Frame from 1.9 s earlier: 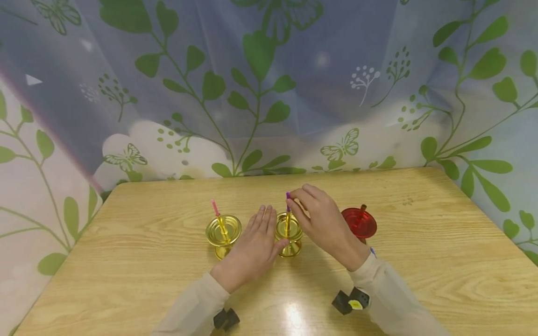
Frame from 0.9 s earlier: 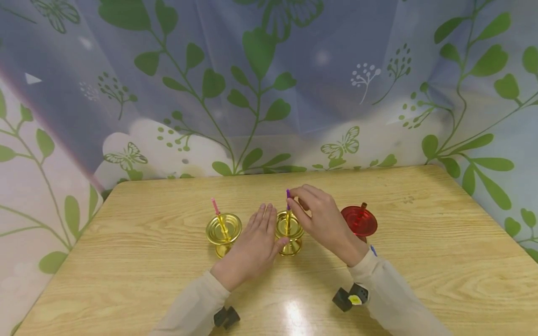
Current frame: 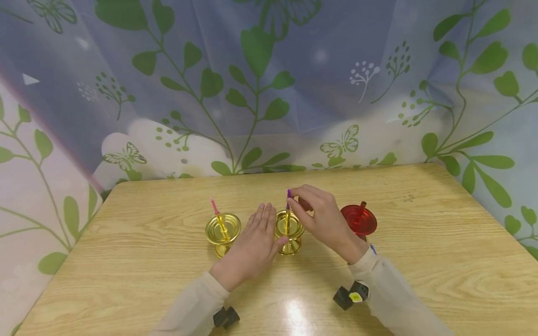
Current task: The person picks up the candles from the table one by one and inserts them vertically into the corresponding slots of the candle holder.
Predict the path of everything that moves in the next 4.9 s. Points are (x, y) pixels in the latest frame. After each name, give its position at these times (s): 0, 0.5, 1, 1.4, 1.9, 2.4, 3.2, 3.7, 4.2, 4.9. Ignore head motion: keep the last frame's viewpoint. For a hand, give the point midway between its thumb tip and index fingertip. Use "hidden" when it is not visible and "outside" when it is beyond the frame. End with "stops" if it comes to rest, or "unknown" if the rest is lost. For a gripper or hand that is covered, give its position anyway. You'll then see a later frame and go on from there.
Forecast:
right hand: (286, 199) (285, 200) (286, 201) (285, 201) (287, 201) (309, 216) (369, 243) (373, 241) (369, 242) (370, 247)

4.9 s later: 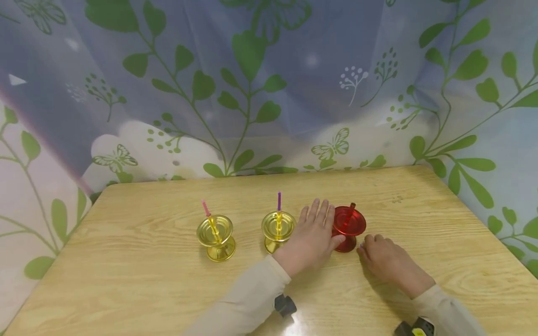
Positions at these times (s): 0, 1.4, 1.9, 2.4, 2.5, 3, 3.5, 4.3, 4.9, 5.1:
blue candle: hidden (362, 242) (366, 237) (369, 229) (370, 229) (371, 226) (370, 223) (371, 220) stops
right hand: (360, 247) (360, 245) (363, 236) (367, 231) (368, 230) (369, 229) (368, 226) stops

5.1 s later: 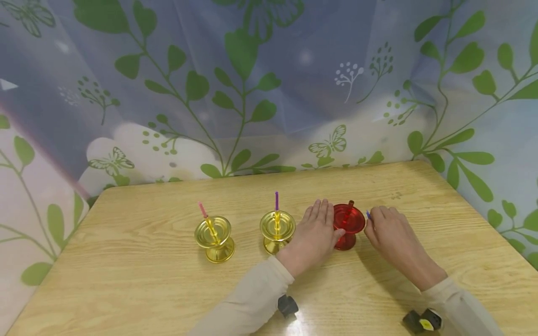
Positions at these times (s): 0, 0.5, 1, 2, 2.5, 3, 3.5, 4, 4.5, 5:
blue candle: (369, 216) (370, 215) (371, 214) (366, 204) (364, 200) (363, 197) (359, 191) stops
right hand: (366, 221) (366, 220) (367, 218) (362, 210) (361, 208) (359, 203) (356, 199) stops

